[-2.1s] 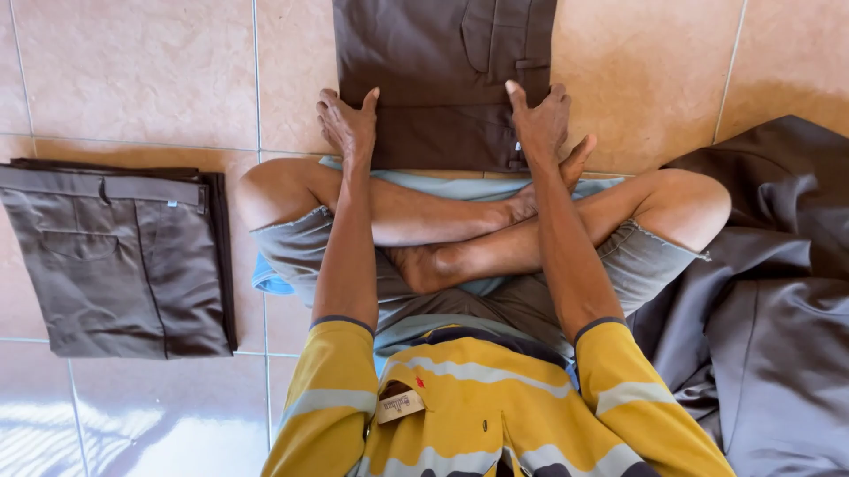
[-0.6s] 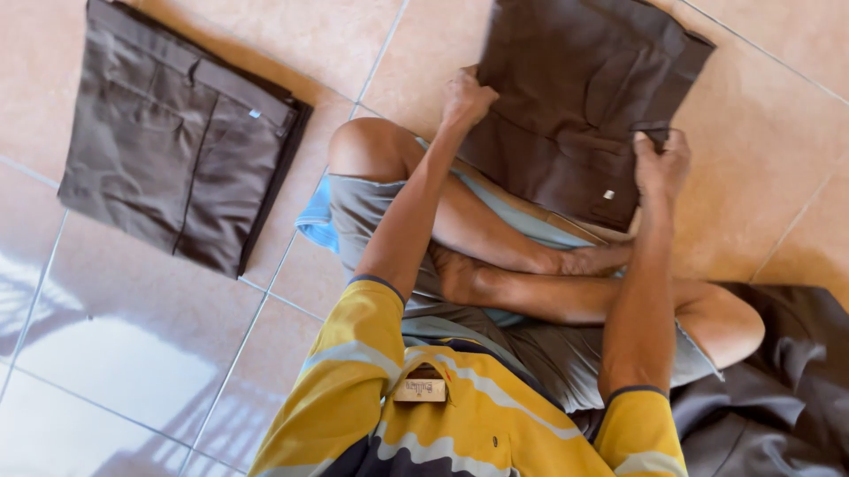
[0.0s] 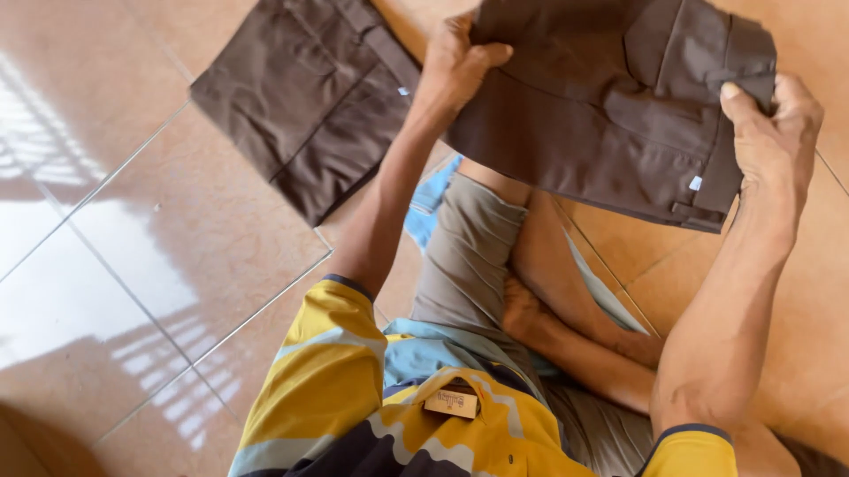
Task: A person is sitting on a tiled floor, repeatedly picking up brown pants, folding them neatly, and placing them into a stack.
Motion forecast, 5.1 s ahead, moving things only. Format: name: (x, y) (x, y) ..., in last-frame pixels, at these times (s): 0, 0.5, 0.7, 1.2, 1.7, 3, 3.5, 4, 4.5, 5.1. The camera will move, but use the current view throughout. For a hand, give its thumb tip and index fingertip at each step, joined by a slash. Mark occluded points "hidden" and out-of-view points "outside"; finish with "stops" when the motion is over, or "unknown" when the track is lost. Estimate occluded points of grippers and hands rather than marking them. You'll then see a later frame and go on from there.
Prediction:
brown pants: (613, 99) (242, 39) (267, 56) (307, 80) (300, 70) hidden hidden hidden hidden (369, 79)
left hand: (508, 54)/(517, 29) (100, 74)/(83, 54) (234, 139)/(229, 133) (295, 157)/(282, 167) (292, 156)/(260, 169) outside outside outside outside outside
right hand: (729, 89)/(740, 88) outside outside (419, 71)/(435, 59) (408, 65)/(432, 48) outside outside outside outside outside

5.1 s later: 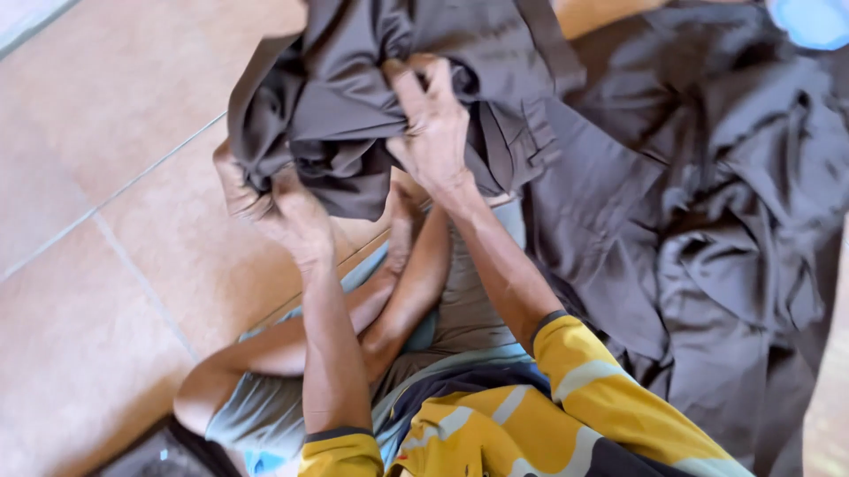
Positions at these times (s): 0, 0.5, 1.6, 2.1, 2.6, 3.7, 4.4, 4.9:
brown pants: (385, 99) (291, 201) (247, 261) (259, 256) (241, 247) (256, 238) (271, 221) (204, 261)
left hand: (283, 161)/(269, 156) (240, 274)/(197, 283) (175, 303)/(145, 291) (269, 258)/(227, 259) unknown
right hand: (398, 127)/(389, 62) (354, 213)/(337, 170) (292, 260)/(299, 249) (310, 258)/(313, 247) (327, 204)/(336, 188) (321, 178)/(315, 160) (300, 188)/(307, 179) (288, 256)/(278, 260)

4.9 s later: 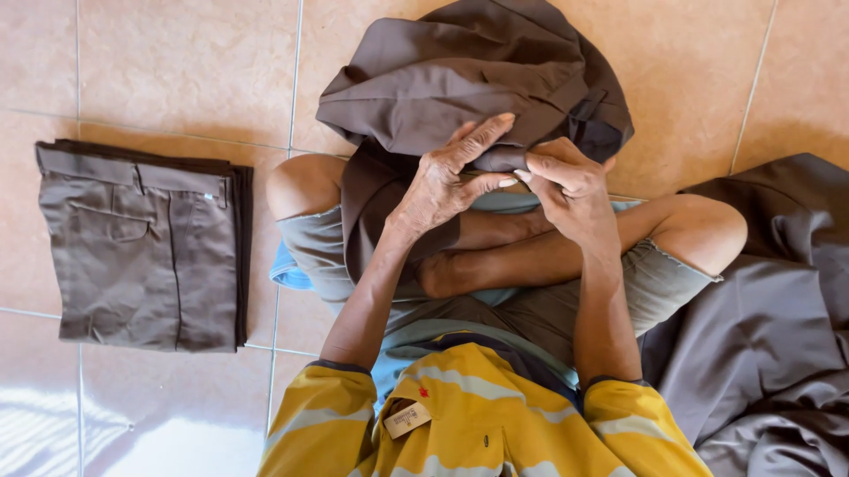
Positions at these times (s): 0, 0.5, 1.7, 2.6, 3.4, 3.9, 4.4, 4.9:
brown pants: (464, 106) (464, 107) (437, 121) (489, 125) (447, 124) (441, 97) (520, 56) (480, 69)
left hand: (519, 187)/(515, 116) (444, 124)/(439, 107) (306, 35)/(307, 60) (563, 127)/(573, 101) (533, 138)/(526, 101) (583, 34)/(583, 8) unknown
right hand: (524, 168)/(513, 164) (518, 145)/(505, 119) (534, 172)/(522, 156) (598, 197)/(599, 173) (548, 126)/(553, 106) (394, 147)/(414, 113) (613, 102)/(619, 96) (622, 126)/(624, 103)

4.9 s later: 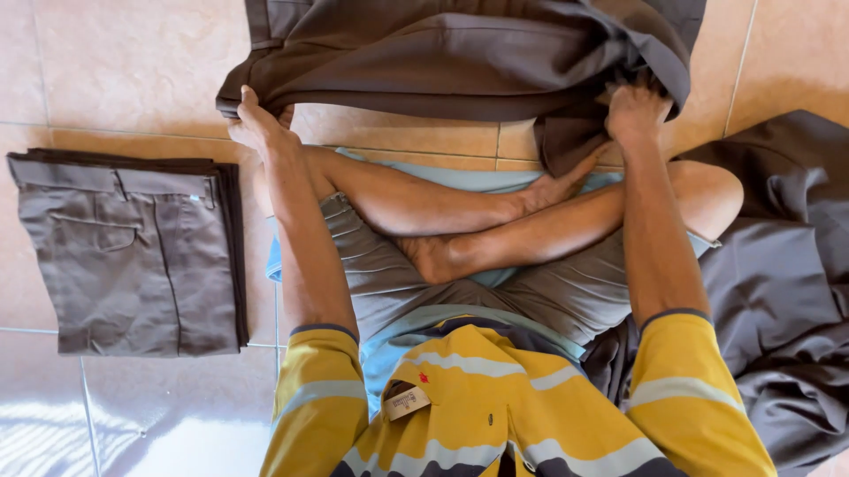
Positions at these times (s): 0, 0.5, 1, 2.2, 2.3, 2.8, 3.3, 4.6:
brown pants: (464, 56) (468, 59) (458, 66) (461, 67) (459, 64) (454, 69) (454, 75) (446, 59)
left hand: (245, 89)/(244, 94) (237, 75)/(230, 86) (229, 84)/(217, 102) (230, 87)/(219, 102) (228, 88)/(214, 110) (226, 91)/(216, 109) (224, 91)/(216, 106) (218, 95)/(209, 111)
right hand: (613, 104)/(613, 80) (600, 77)/(630, 43) (573, 112)/(582, 114) (562, 74)/(554, 68) (566, 69)/(558, 65) (529, 91)/(546, 72) (565, 118)/(546, 105) (566, 79)/(568, 80)

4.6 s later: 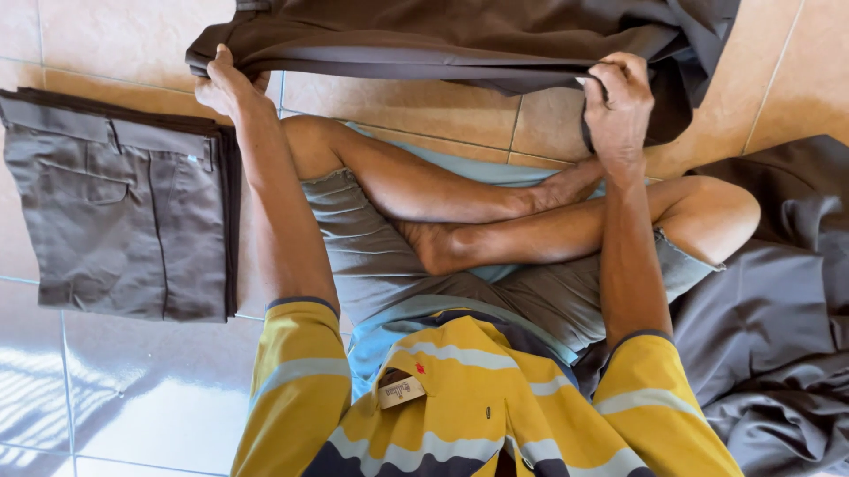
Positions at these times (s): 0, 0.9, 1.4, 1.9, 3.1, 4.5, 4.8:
brown pants: (464, 37) outside outside outside (406, 9) (394, 25) (397, 27)
left hand: (220, 49)/(210, 65) outside outside outside (379, 81)/(367, 32) (378, 54)/(356, 18) (381, 9)/outside
right hand: (586, 72)/(589, 74) (539, 21)/outside (545, 35)/(548, 39) outside/(692, 2) (616, 68)/(640, 64) (600, 89)/(608, 91) (609, 84)/(639, 102)

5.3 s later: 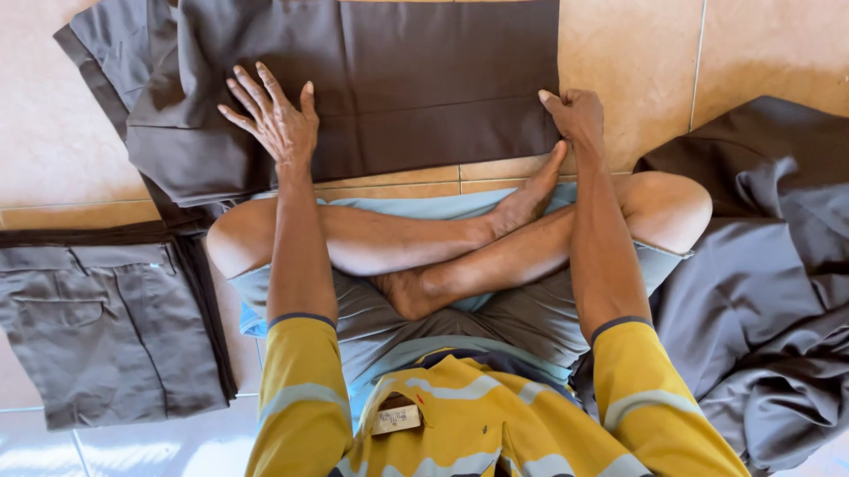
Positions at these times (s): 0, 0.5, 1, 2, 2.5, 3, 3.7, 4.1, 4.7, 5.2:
brown pants: (318, 90) (333, 109) (305, 117) (359, 100) (354, 103) (314, 103) (410, 94) (405, 86) (413, 76) (418, 85)
left hand: (309, 81)/(256, 65) (402, 185)/(397, 156) (400, 176)/(405, 160) (412, 176)/(417, 179) (430, 185)/(442, 152) (427, 185)/(438, 159) (397, 163)/(379, 132) (405, 129)/(391, 123) (431, 128)/(419, 124) (425, 131)/(420, 133)
right hand: (542, 93)/(570, 116) (558, 79)/(570, 77) (449, 84)/(479, 74) (496, 117)/(538, 104) (528, 88)/(518, 72) (478, 86)/(498, 83) (607, 92)/(612, 101) (600, 75)/(608, 91) (611, 80)/(618, 92) (612, 90)/(621, 93)

